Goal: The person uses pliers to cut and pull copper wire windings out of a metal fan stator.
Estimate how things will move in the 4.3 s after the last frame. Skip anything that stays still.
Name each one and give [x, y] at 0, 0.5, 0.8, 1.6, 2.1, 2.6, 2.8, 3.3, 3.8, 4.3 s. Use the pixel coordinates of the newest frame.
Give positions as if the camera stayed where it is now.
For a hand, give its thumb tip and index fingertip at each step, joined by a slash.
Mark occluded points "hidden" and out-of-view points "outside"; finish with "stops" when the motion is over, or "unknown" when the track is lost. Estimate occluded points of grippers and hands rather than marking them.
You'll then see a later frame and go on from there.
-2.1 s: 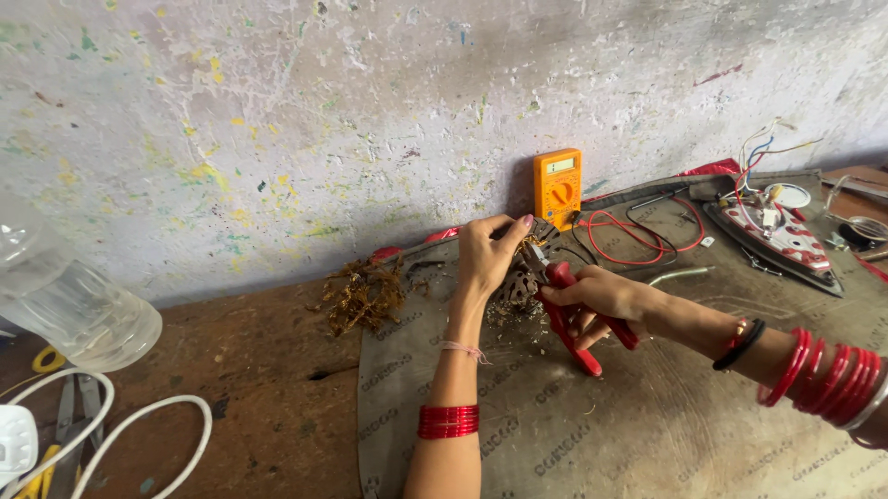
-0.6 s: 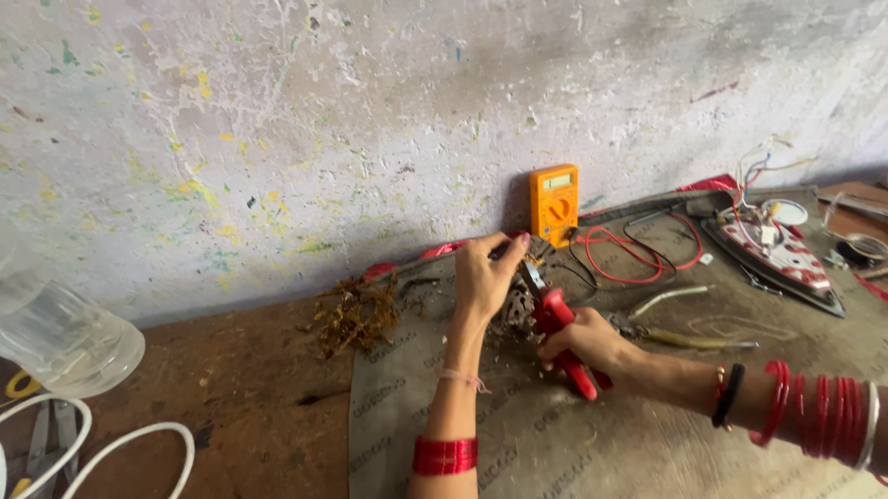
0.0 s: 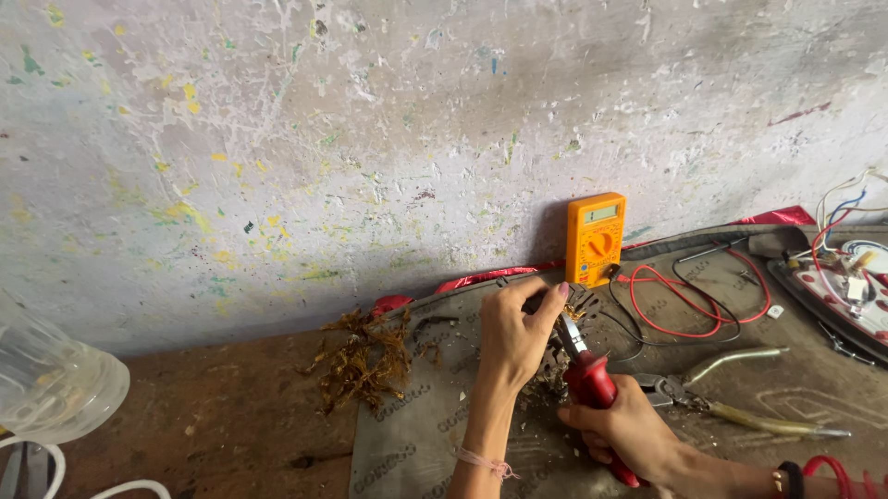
red-handled cutting pliers: [592, 387] [594, 353] [597, 367] [612, 390] [612, 394] [606, 383] [607, 387] [608, 394] [648, 387] [618, 393]
round metal fan stator: [558, 341] [562, 322] [557, 337] [560, 356] [563, 358] [561, 357] [562, 357] [563, 352] [574, 352] [559, 354]
left hand: [564, 285]/[551, 313] [561, 269]/[554, 291] [561, 285]/[551, 313] [572, 300]/[564, 323] [574, 300]/[554, 333] [575, 300]/[553, 319] [576, 298]/[552, 321] [579, 299]/[559, 323] [569, 301]/[559, 312] [564, 298]/[553, 319]
right hand: [562, 414]/[586, 420] [583, 356]/[576, 372] [590, 371]/[584, 399] [589, 394]/[598, 422] [587, 395]/[598, 423] [580, 390]/[596, 411] [582, 410]/[585, 410] [578, 409]/[593, 416] [644, 371]/[618, 387] [606, 393]/[608, 416]

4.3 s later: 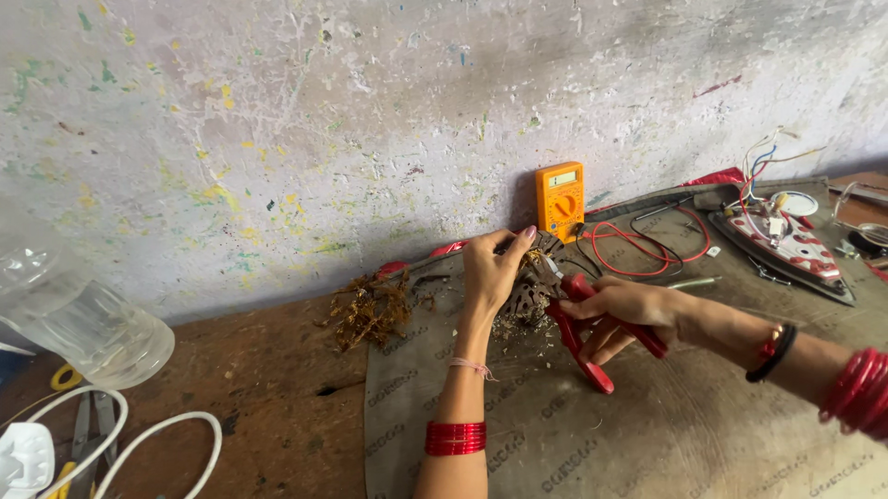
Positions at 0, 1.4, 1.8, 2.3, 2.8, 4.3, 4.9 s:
red-handled cutting pliers: [576, 305] [569, 304] [562, 298] [566, 303] [565, 305] [558, 290] [552, 294]
round metal fan stator: [529, 280] [528, 285] [523, 278] [529, 277] [531, 273] [514, 277] [507, 272]
left hand: [529, 233]/[524, 256] [534, 236]/[521, 255] [521, 232]/[518, 258] [531, 226]/[524, 241] [529, 224]/[528, 253] [505, 229]/[505, 256] [496, 225]/[496, 256]
right hand: [565, 304]/[569, 326] [556, 317]/[563, 326] [546, 319]/[555, 325] [545, 327]/[561, 330] [542, 328]/[560, 330] [552, 302]/[549, 311] [544, 306]/[545, 319]

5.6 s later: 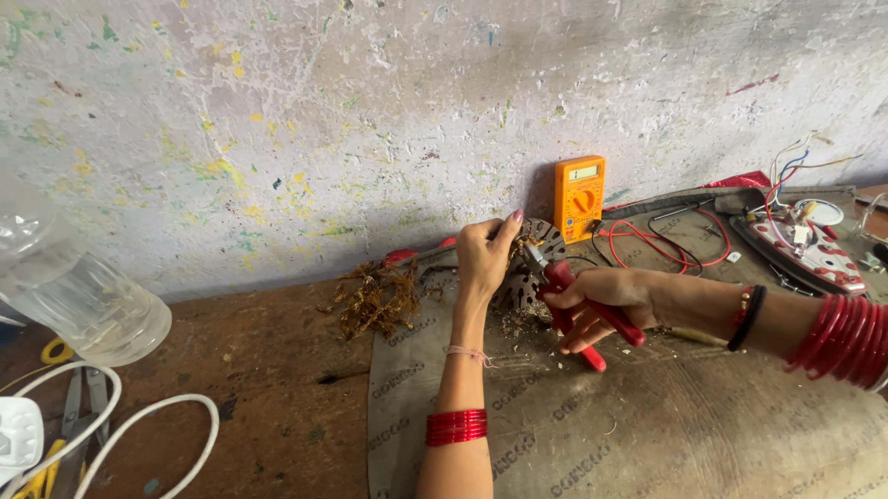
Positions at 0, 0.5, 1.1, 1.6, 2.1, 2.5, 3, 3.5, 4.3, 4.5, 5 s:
red-handled cutting pliers: [561, 287] [559, 284] [561, 283] [559, 288] [563, 285] [569, 285] [574, 285] [604, 259] [573, 288] [577, 282] [580, 300]
round metal fan stator: [526, 266] [526, 265] [525, 264] [527, 263] [536, 256] [542, 256] [536, 257] [529, 256] [529, 255] [536, 261] [537, 261]
left hand: [517, 216]/[515, 247] [517, 216]/[516, 245] [517, 215]/[516, 242] [519, 214]/[515, 244] [520, 214]/[523, 233] [523, 217]/[528, 221] [520, 214]/[520, 241] [527, 230]/[524, 231] stops
right hand: [548, 298]/[555, 314] [548, 292]/[551, 309] [553, 290]/[553, 308] [550, 304]/[547, 305] [546, 296]/[551, 306] [554, 288]/[555, 308] [584, 295]/[548, 301] [607, 300]/[569, 251] [562, 306]/[559, 319] [589, 296]/[574, 303] [606, 326]/[565, 293]

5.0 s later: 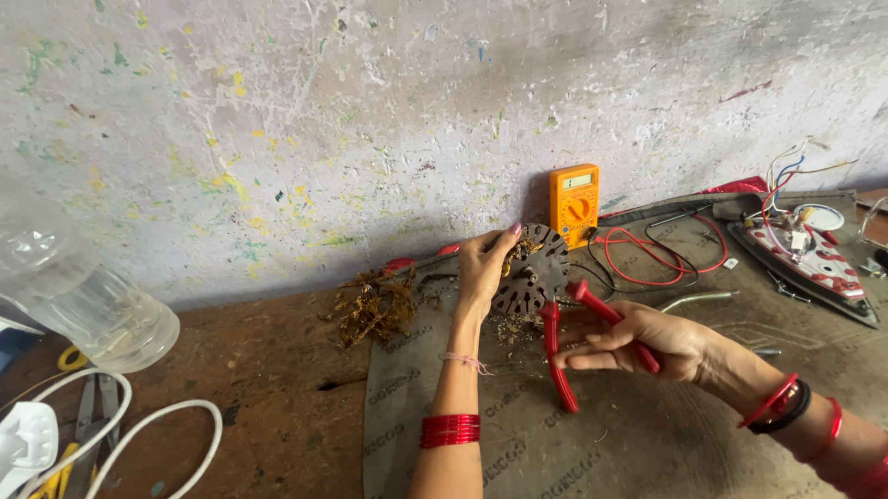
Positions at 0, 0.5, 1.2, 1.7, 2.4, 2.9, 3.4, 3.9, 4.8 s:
red-handled cutting pliers: [570, 310] [563, 296] [563, 286] [559, 291] [556, 292] [551, 295] [550, 292] [562, 294] [572, 291]
left hand: [518, 232]/[520, 240] [515, 232]/[519, 239] [514, 230]/[518, 247] [514, 230]/[516, 246] [511, 231]/[512, 245] [511, 229]/[515, 242] [511, 230]/[515, 244] [512, 234]/[516, 238] [500, 230]/[506, 245]
right hand: [594, 337]/[557, 303] [584, 322]/[561, 310] [582, 306]/[576, 293] [567, 305]/[562, 307] [559, 307]/[542, 308] [547, 305]/[534, 315] [562, 290]/[526, 308] [581, 288]/[551, 311] [600, 311]/[542, 315]

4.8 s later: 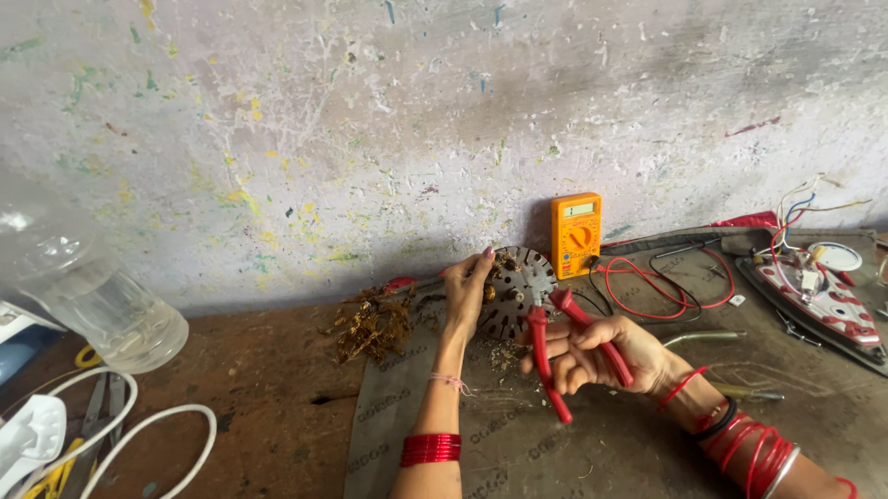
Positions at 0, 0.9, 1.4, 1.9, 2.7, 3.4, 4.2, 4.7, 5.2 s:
red-handled cutting pliers: [555, 320] [564, 324] [567, 319] [563, 322] [596, 320] [589, 332] [589, 330] [580, 270] [587, 302]
round metal fan stator: [516, 294] [524, 302] [525, 302] [527, 304] [540, 303] [538, 303] [539, 304] [532, 305] [517, 298]
left hand: [491, 256]/[498, 270] [523, 275]/[524, 273] [526, 288]/[531, 273] [527, 290]/[531, 276] [546, 302]/[553, 277] [542, 300]/[550, 279] [537, 299]/[547, 277] [520, 264]/[522, 292] [523, 288]/[520, 263]
right hand: [579, 342]/[526, 342] [587, 349]/[580, 340] [591, 348]/[589, 350] [586, 346]/[585, 345] [613, 335]/[606, 337] [609, 359]/[606, 366] [604, 367]/[605, 366] [590, 302]/[587, 283] [577, 320]/[609, 306]

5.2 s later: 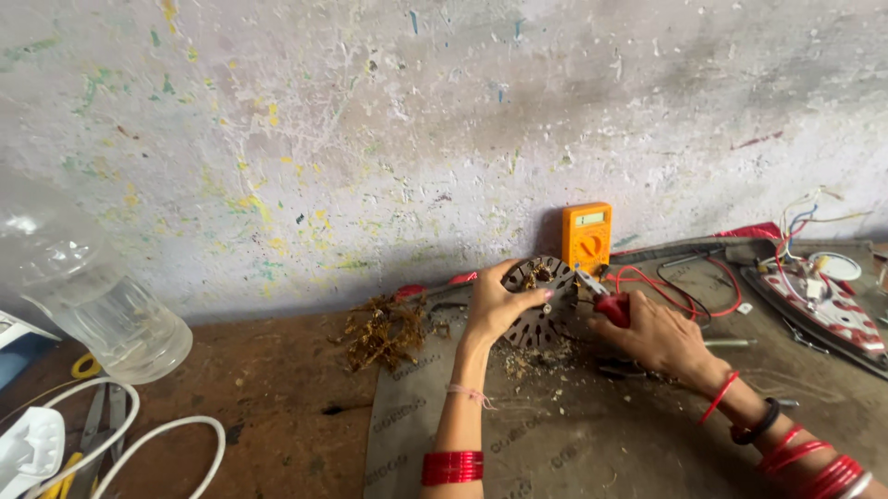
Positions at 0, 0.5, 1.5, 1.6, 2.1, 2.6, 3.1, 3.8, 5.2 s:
red-handled cutting pliers: [612, 306] hidden hidden hidden hidden hidden [634, 306] stops
left hand: [547, 292]/[542, 268] [545, 290]/[543, 277] [548, 297]/[551, 277] [547, 293]/[550, 275] [546, 298]/[551, 269] [540, 299]/[544, 265] [522, 287]/[531, 270] [503, 260]/[518, 262] [525, 263]/[528, 255]
right hand: [597, 325]/[628, 312] [532, 272]/[546, 254] [545, 274]/[546, 253] [545, 277]/[543, 254] [549, 274]/[542, 252] [546, 286]/[538, 251] [552, 286]/[547, 247] [529, 301]/[519, 256] [552, 278]/[559, 241]

